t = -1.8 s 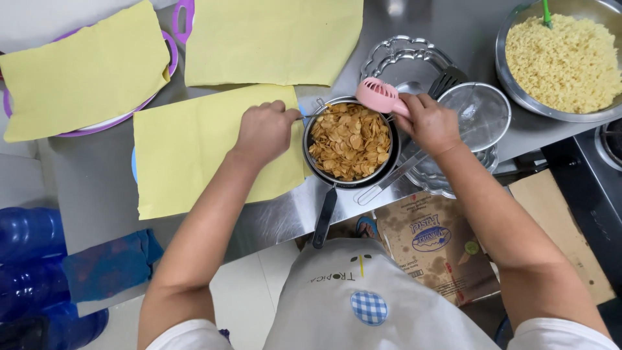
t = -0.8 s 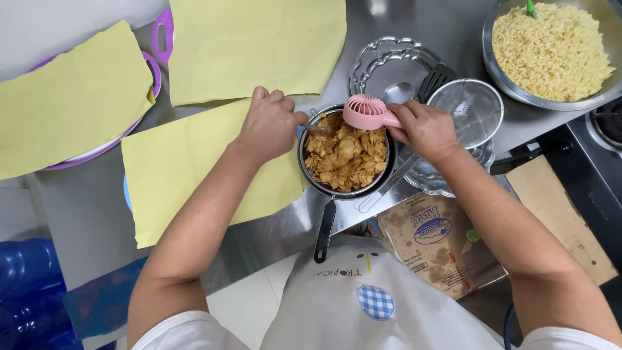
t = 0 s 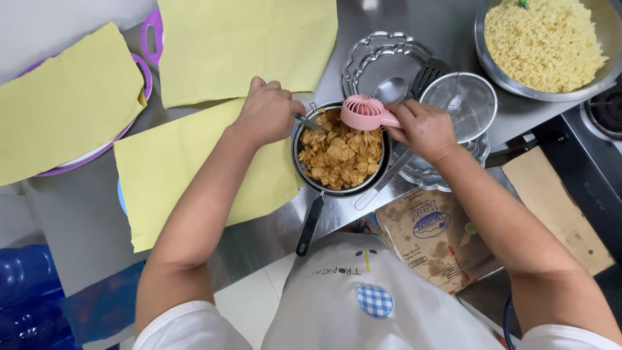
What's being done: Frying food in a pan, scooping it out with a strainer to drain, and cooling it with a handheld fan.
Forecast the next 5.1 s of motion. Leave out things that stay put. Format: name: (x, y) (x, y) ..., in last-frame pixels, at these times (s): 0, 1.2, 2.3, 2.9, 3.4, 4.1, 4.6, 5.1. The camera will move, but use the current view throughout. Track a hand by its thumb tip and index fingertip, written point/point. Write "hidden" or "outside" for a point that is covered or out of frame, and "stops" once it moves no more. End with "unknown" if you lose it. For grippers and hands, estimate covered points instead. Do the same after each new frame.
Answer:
small knife with dark handle: (308, 122) (299, 140) (316, 175) (314, 196) (313, 176) (322, 195) stops
left hand: (293, 112)/(297, 118) (274, 154)/(286, 144) (301, 189)/(310, 174) (296, 205)/(307, 196) (299, 189)/(306, 177) (322, 209)/(328, 198) (317, 213)/(321, 209) (313, 211)/(317, 202)

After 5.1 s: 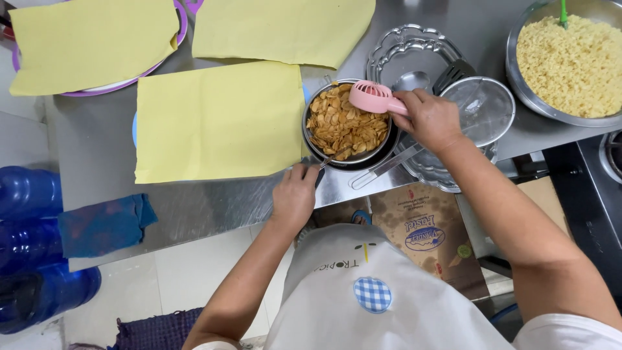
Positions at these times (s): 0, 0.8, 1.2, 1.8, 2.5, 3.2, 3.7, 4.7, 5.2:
pink handheld fan: (374, 98) (378, 93) (377, 92) (384, 84) (382, 83) (383, 86) (382, 88) stops
left hand: (309, 176)/(315, 168) (320, 159)/(325, 155) (324, 139)/(326, 134) (333, 141)/(335, 126) (320, 138)/(322, 128) (324, 119)/(324, 128) (327, 115)/(326, 126) (336, 108)/(332, 122) (330, 114)/(330, 130)
right hand: (390, 112)/(397, 96) (395, 109)/(401, 93) (394, 104)/(401, 91) (401, 100)/(408, 83) (398, 98)/(406, 82) (399, 100)/(408, 86) (397, 104)/(406, 88) (394, 103)/(403, 88) (392, 103)/(400, 89)

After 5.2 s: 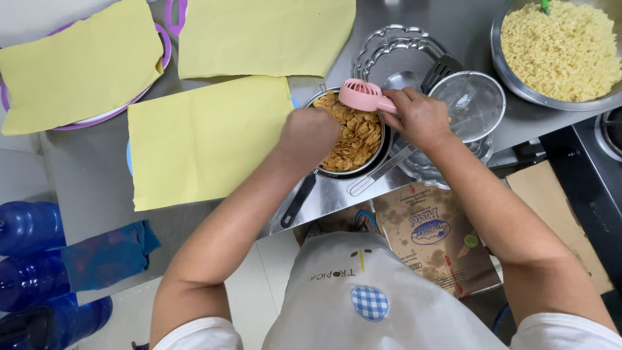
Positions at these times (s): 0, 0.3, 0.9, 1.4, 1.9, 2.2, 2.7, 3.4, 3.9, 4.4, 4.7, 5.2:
pink handheld fan: (364, 96) (365, 97) (370, 97) (369, 95) (366, 96) (376, 106) (373, 114) (371, 116) (372, 116) (375, 119) (379, 121) (379, 123)
left hand: (319, 126)/(321, 142) (314, 127)/(314, 141) (301, 183)/(310, 176) (297, 167)/(305, 155) (290, 172)/(294, 173) (288, 185)/(293, 175) (291, 185)/(295, 176) (297, 183)/(300, 175) (292, 181)/(295, 174) (290, 180)/(293, 177) (294, 182)/(298, 177) (296, 185)/(300, 175)
right hand: (381, 109)/(387, 95) (381, 110)/(387, 94) (387, 108)/(394, 94) (386, 109)/(393, 93) (381, 109)/(389, 91) (392, 114)/(396, 100) (386, 126)/(390, 109) (384, 128)/(387, 110) (384, 128)/(387, 110) (387, 131)/(391, 114) (392, 134)/(396, 115) (388, 138)/(394, 122)

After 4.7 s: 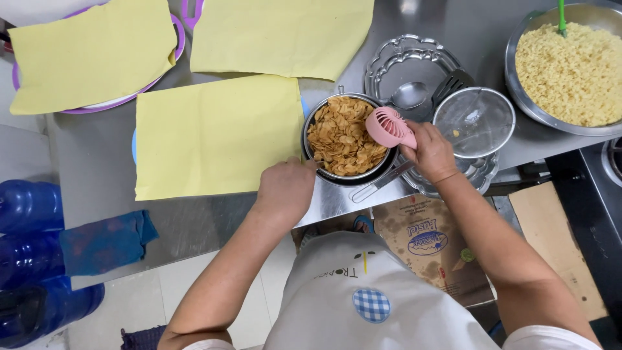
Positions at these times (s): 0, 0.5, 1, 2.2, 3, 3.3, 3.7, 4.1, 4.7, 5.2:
small knife with dark handle: (317, 163) (317, 165) (323, 166) (317, 163) (316, 158) (311, 161) (326, 165) (326, 165) (325, 157) (298, 125)
left hand: (299, 184)/(304, 179) (300, 186)/(305, 177) (314, 184)/(319, 176) (302, 186)/(304, 179) (296, 170)/(298, 174) (293, 179)/(297, 163) (321, 182)/(325, 169) (321, 179)/(324, 170) (315, 180)/(317, 170) (275, 134)/(279, 135)

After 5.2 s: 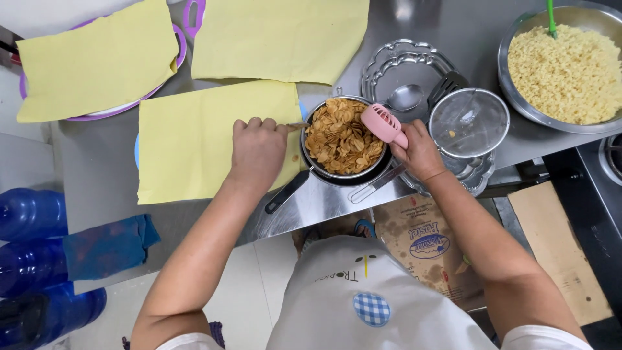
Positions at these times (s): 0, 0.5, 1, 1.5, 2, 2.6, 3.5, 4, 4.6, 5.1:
small knife with dark handle: (296, 126) (299, 127) (299, 137) (313, 131) (307, 135) (300, 140) (308, 150) (313, 142) (311, 110) (309, 118)
left hand: (274, 135)/(278, 136) (272, 130)/(284, 125) (285, 142)/(294, 137) (284, 137)/(295, 131) (293, 140)/(291, 138) (281, 144)/(287, 142) (294, 158)/(303, 151) (284, 152)/(297, 144) (292, 108)/(297, 112) (292, 120)/(302, 119)

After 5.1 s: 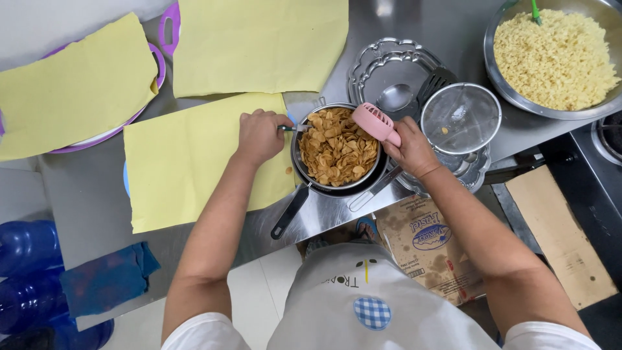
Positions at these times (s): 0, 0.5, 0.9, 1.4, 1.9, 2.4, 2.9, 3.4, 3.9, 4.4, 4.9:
small knife with dark handle: (297, 127) (296, 132) (297, 136) (298, 118) (300, 123) (298, 129) (312, 135) (305, 140) (315, 146) (318, 172) (301, 154)
left hand: (280, 131)/(290, 129) (278, 135)/(288, 130) (278, 141)/(288, 133) (267, 122)/(278, 121) (284, 122)/(291, 123) (286, 131)/(293, 127) (279, 136)/(290, 135) (276, 148)/(286, 145) (295, 161)/(303, 154) (295, 186)/(305, 181) (276, 180)/(284, 171)
right hand: (382, 141)/(389, 128) (382, 138)/(389, 126) (381, 137)/(389, 125) (381, 136)/(388, 124) (380, 137)/(387, 124) (380, 137)/(387, 123) (381, 138)/(387, 124) (384, 136)/(392, 121) (393, 140)/(400, 122) (398, 141)/(407, 123) (392, 139)/(402, 122)

